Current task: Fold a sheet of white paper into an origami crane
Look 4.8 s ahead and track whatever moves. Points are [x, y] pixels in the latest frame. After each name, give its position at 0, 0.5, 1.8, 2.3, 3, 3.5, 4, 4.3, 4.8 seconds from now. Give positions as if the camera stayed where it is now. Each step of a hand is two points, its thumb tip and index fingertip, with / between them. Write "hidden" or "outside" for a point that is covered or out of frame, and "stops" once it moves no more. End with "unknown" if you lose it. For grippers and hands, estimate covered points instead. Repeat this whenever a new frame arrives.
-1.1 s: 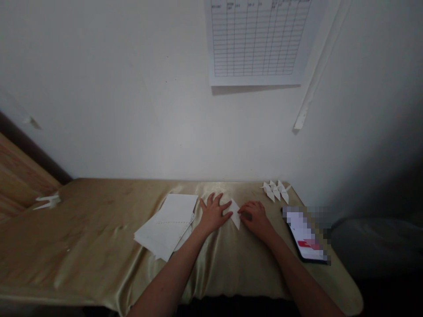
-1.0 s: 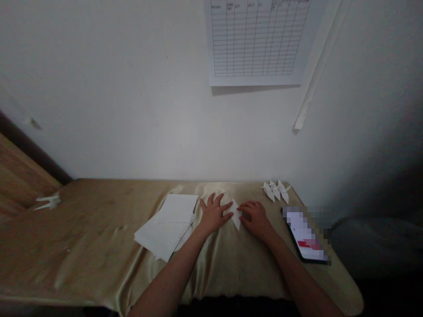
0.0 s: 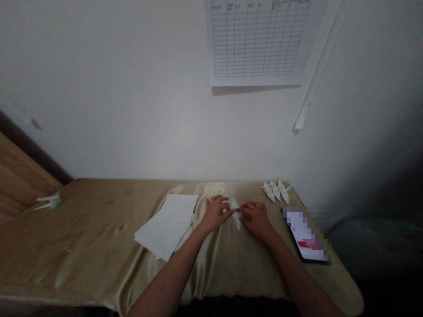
left hand: [234, 212]/[231, 213] [231, 220]/[233, 212] [234, 227]/[233, 224] [234, 227]/[232, 224] [234, 228]/[232, 223] [238, 230]/[233, 221] [233, 219]/[234, 212] [230, 217]/[234, 214] [235, 216]/[235, 215]
right hand: [242, 218]/[236, 211] [243, 218]/[236, 212] [241, 222]/[240, 219] [242, 223]/[240, 222] [242, 221]/[241, 221] [241, 218]/[240, 218] [243, 211]/[242, 214] [243, 216]/[240, 211] [242, 215]/[241, 215]

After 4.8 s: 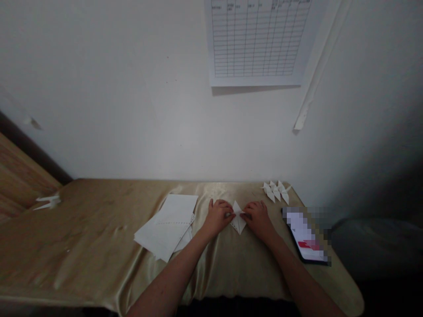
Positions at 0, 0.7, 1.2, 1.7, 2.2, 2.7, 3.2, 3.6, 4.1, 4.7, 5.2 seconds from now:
left hand: [235, 216]/[235, 215] [234, 213]/[233, 211] [231, 213]/[233, 207] [235, 213]/[234, 210] [231, 214]/[234, 208] [231, 214]/[233, 209] [233, 217]/[233, 208] [239, 230]/[234, 207] [238, 231]/[233, 206] [239, 231]/[233, 207] [236, 212]/[234, 207]

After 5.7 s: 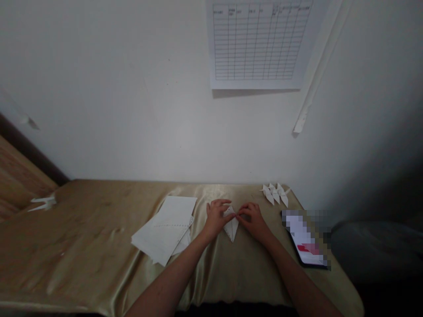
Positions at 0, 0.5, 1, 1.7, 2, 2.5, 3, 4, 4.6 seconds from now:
partly folded white origami paper: [231, 223] [231, 225] [232, 225] [230, 223] [233, 218] [238, 216] stops
left hand: [235, 215]/[234, 213] [231, 210]/[231, 209] [232, 209]/[232, 208] [231, 207]/[232, 206] [228, 204]/[228, 204] [228, 215]/[231, 212] [229, 216]/[230, 213] [232, 217]/[230, 216] [232, 217]/[230, 217]
right hand: [237, 216]/[237, 217] [237, 219]/[236, 219] [236, 216]/[236, 216] [238, 220]/[237, 220] [243, 215]/[240, 216] [247, 212]/[245, 213] [246, 213]/[243, 213] [243, 214]/[242, 213] [239, 216]/[242, 214]

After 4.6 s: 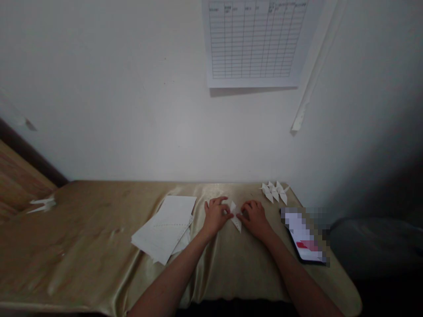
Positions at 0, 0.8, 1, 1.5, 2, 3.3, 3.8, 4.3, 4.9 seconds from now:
partly folded white origami paper: [236, 217] [236, 215] [237, 215] [238, 219] [239, 222] [238, 226] stops
right hand: [238, 215]/[241, 212] [238, 228]/[241, 212] [238, 229]/[241, 211] [242, 211]/[241, 212] stops

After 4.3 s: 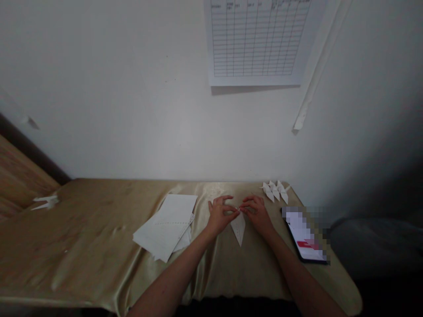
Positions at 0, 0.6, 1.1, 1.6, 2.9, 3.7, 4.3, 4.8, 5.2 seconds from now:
partly folded white origami paper: [238, 225] [238, 226] [239, 225] [239, 225] [235, 221] [233, 210] stops
left hand: [239, 214]/[238, 213] [239, 214]/[238, 214] [239, 213]/[238, 214] [239, 214]/[239, 214] [231, 220]/[235, 209] [232, 217]/[236, 205] [232, 214]/[235, 204] [233, 214]/[234, 203] [234, 216]/[230, 200]
right hand: [241, 209]/[240, 208] [243, 209]/[241, 209] [242, 208]/[241, 208] [241, 207]/[241, 208] [241, 216]/[239, 213] stops

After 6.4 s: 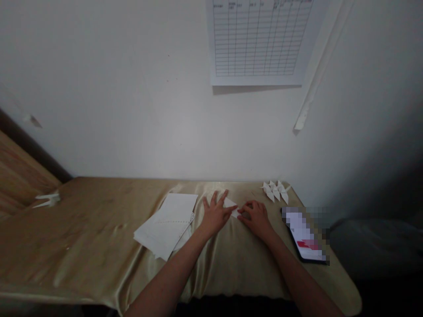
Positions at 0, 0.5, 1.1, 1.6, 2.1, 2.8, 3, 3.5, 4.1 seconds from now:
left hand: [231, 213]/[237, 204] [232, 212]/[229, 197] [226, 208]/[224, 198] [228, 214]/[232, 208] [229, 214]/[232, 212] [231, 213]/[230, 212] stops

